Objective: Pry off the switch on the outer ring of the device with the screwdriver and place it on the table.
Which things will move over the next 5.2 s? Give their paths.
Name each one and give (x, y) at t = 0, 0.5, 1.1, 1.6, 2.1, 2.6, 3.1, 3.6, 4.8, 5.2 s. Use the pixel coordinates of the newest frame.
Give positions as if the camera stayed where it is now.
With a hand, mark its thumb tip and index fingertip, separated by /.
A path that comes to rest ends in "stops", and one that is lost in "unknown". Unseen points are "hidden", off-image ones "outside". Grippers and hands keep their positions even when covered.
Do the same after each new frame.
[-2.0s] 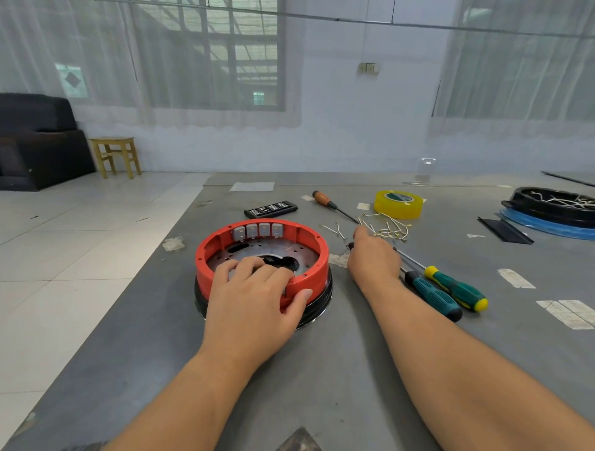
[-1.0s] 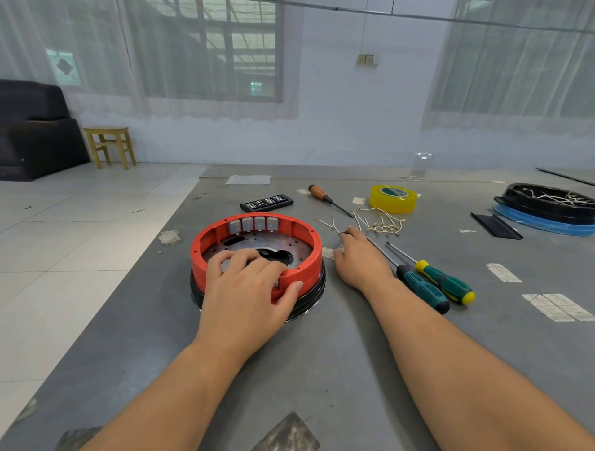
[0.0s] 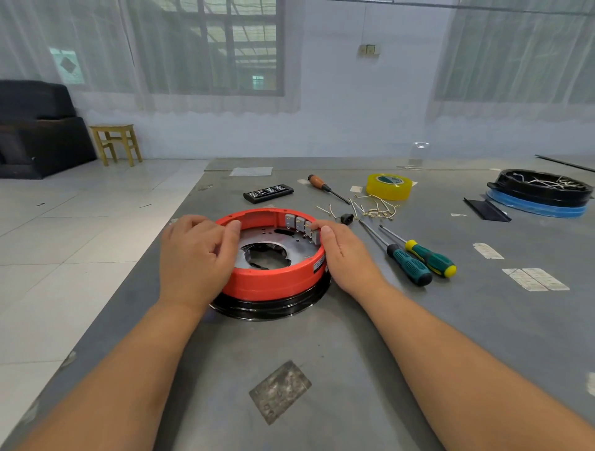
round device with red ring and black base: (268, 256) (259, 257) (269, 246) (269, 240) (268, 238) (260, 234) (255, 233) (252, 235) stops
teal and black screwdriver: (394, 251) (394, 251) (394, 251) (386, 244) (385, 247) (355, 256) (367, 276) (356, 280) (343, 246) (340, 240)
left hand: (232, 224)/(228, 255) (271, 274)/(254, 285) (278, 267)/(281, 251) (272, 260)/(270, 249) (261, 258)/(264, 245) (262, 253)/(262, 242) (251, 251)/(260, 238) (254, 246)/(265, 238) (255, 250)/(266, 241) (257, 252)/(268, 242)
right hand: (327, 226)/(311, 226) (328, 240)/(314, 219) (297, 266)/(301, 240) (379, 258)/(381, 248) (396, 263)/(386, 251) (350, 255)/(351, 258) (355, 270)/(372, 280) (344, 274)/(366, 285) (342, 229)/(357, 253) (334, 223)/(348, 245)

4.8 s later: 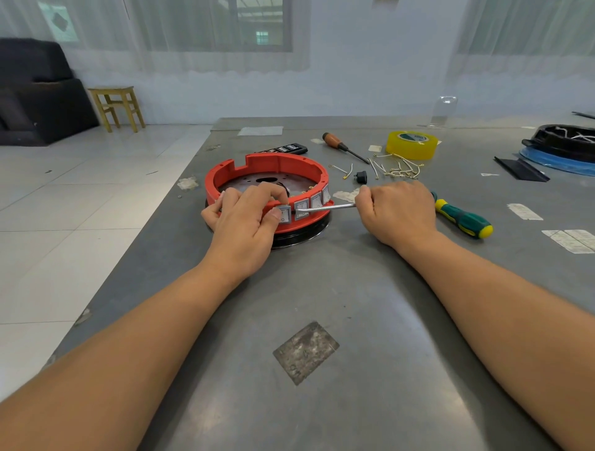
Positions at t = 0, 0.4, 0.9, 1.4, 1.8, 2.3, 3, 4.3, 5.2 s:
teal and black screwdriver: (366, 205) (363, 199) (379, 226) (361, 231) (379, 224) (372, 221) (363, 208) (399, 206) (409, 238)
left hand: (272, 207)/(285, 196) (275, 210)/(287, 198) (275, 210)/(287, 206) (276, 208)/(286, 206) (275, 210)/(286, 202) (275, 210)/(288, 206) (274, 207)/(286, 208) (273, 210)/(285, 203) (288, 230)/(288, 202)
right hand: (367, 186)/(383, 213) (358, 179)/(371, 205) (361, 217)/(392, 235) (341, 225)/(375, 239) (355, 216)/(392, 233) (349, 221)/(384, 230) (341, 209)/(365, 213) (390, 202)/(405, 214) (345, 226)/(351, 198)

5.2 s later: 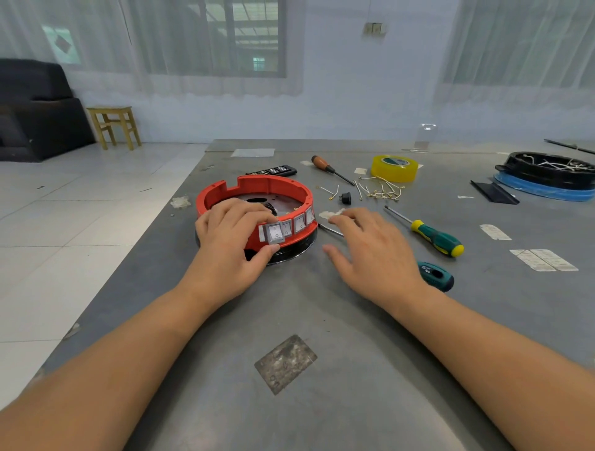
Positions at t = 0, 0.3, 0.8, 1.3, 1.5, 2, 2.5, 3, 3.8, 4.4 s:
teal and black screwdriver: (379, 254) (379, 254) (379, 254) (379, 254) (379, 254) (379, 254) (379, 254) (379, 254) (385, 248) (354, 226)
gray square switch: (274, 233) (286, 240) (321, 233) (344, 200) hidden hidden hidden (352, 201) stops
small black round switch: (346, 198) (346, 198) (346, 198) (357, 202) (361, 204) (370, 208) hidden hidden (369, 205) (369, 205)
left hand: (273, 248)/(274, 221) (286, 252)/(275, 220) (288, 241)/(281, 224) (273, 235)/(272, 217) (273, 235)/(273, 218) (273, 235)/(272, 217) (271, 234)/(271, 216) (270, 234)/(270, 216) (278, 230)/(267, 222) (260, 223)/(252, 218)
right hand: (326, 245)/(332, 218) (303, 251)/(287, 217) (318, 243)/(318, 225) (341, 207)/(343, 197) (335, 209)/(339, 199) (359, 218)/(364, 207) (350, 210)/(348, 198) (352, 204)/(352, 192) (373, 246)/(373, 243) (345, 226)/(338, 216)

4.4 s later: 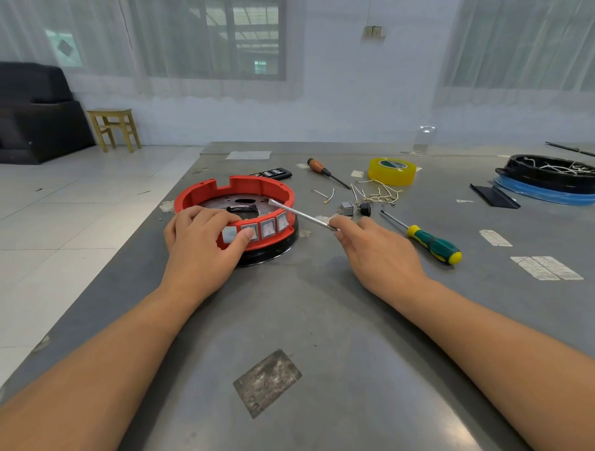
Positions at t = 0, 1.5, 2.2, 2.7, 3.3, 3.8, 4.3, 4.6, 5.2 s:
teal and black screwdriver: (346, 232) (334, 219) (339, 223) (353, 246) (338, 238) (329, 224) (326, 216) (327, 214) (338, 235)
left hand: (246, 229)/(239, 223) (242, 222)/(245, 209) (242, 226)/(249, 221) (241, 226)/(248, 221) (243, 225)/(248, 227) stops
right hand: (336, 232)/(330, 222) (327, 221)/(333, 226) (332, 223)/(336, 230) (340, 246)/(349, 256) (318, 238)/(337, 250) (304, 227)/(332, 234) (302, 221)/(327, 220) (302, 219)/(326, 218) (307, 235)/(338, 249)

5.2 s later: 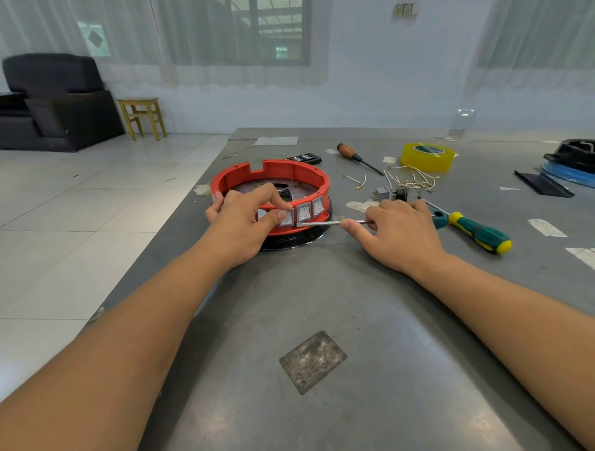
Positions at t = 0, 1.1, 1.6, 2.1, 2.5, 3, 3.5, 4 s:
teal and black screwdriver: (373, 221) (374, 215) (378, 209) (364, 196) (363, 197) (384, 211) (373, 256) (375, 250)
left hand: (283, 206)/(287, 208) (284, 206)/(291, 209) (284, 208)/(289, 202) (283, 204)/(288, 201) (284, 208)/(291, 195) (284, 211)/(293, 203) (283, 212)/(291, 205) (287, 214)/(288, 200)
right hand: (345, 219)/(376, 234) (349, 215)/(381, 226) (352, 208)/(387, 224) (334, 201)/(369, 208) (334, 201)/(367, 208) (357, 209)/(387, 226) (341, 256)/(367, 256) (300, 241)/(312, 211)

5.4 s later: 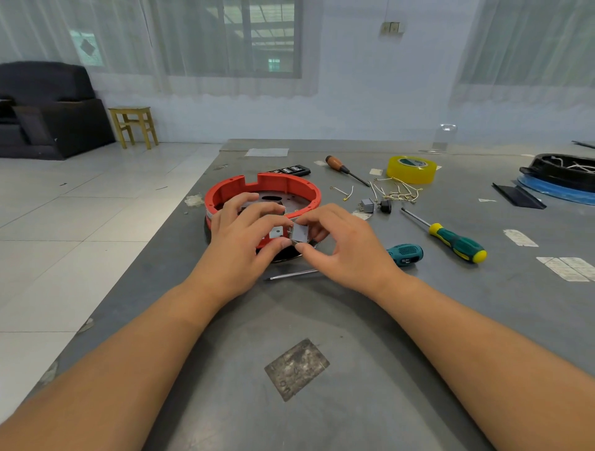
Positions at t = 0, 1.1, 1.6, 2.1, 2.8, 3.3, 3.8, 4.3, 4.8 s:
teal and black screwdriver: (357, 262) (357, 262) (357, 262) (362, 263) (375, 242) (376, 244) (370, 241) (354, 221) (355, 220)
gray square switch: (299, 233) (359, 206) (359, 201) (370, 206) (370, 206) (370, 206) (370, 206) hidden hidden
left hand: (286, 239)/(287, 224) (287, 235)/(284, 209) (287, 235)/(284, 208) (280, 225)/(268, 219) (268, 219)/(271, 211) (268, 218)/(270, 210) (268, 217)/(272, 210) (272, 223)/(277, 213) (272, 229)/(276, 225)
right hand: (300, 244)/(298, 222) (352, 205)/(349, 198) (346, 208)/(346, 195) (337, 263)/(347, 251) (354, 237)/(377, 246) (357, 241)/(378, 248) (348, 240)/(375, 249) (342, 209)/(359, 223) (336, 213)/(357, 222)

